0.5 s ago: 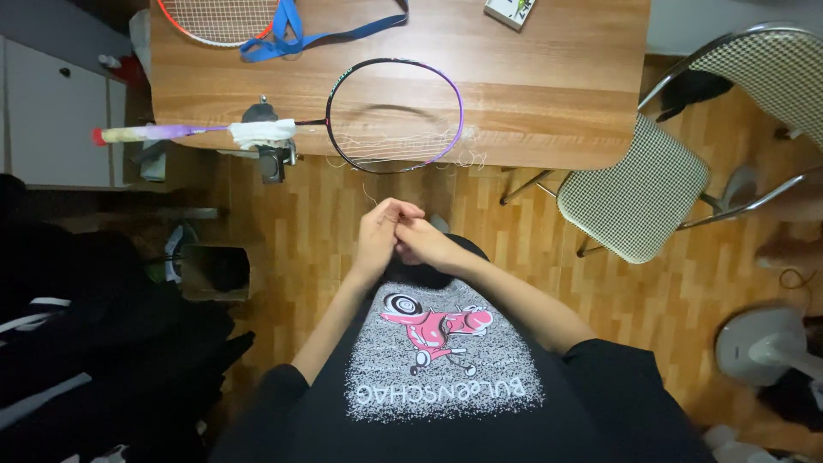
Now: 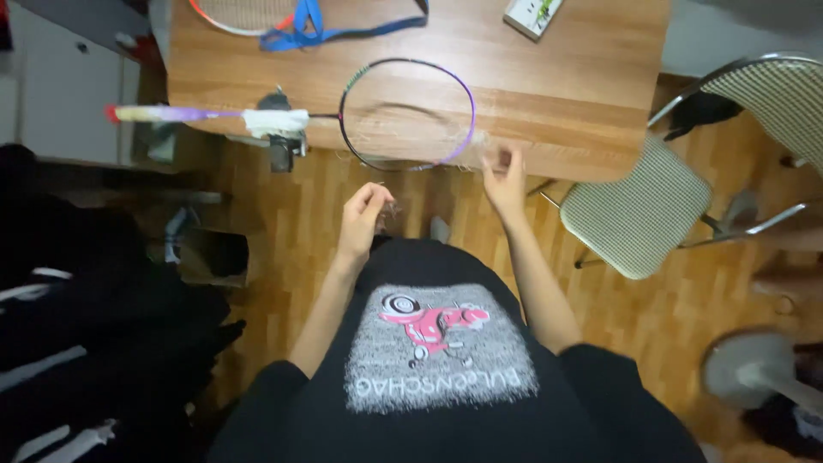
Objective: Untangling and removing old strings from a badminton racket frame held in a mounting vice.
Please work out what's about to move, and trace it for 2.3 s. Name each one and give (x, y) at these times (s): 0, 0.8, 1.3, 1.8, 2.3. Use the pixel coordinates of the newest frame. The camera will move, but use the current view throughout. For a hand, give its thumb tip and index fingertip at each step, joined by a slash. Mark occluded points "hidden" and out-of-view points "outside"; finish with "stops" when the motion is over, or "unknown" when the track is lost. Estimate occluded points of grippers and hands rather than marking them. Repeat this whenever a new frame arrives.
tangled white racket strings: (476, 153) (446, 186) (439, 183) (455, 182) (429, 179)
left hand: (383, 192)/(390, 200) (442, 173)/(445, 169) (436, 174)/(434, 172) (386, 143)/(399, 147) (376, 118)/(373, 133)
right hand: (478, 161)/(490, 144) (447, 166)/(448, 172) (451, 170)/(447, 170) (480, 174)/(476, 183) (589, 202)/(594, 207)

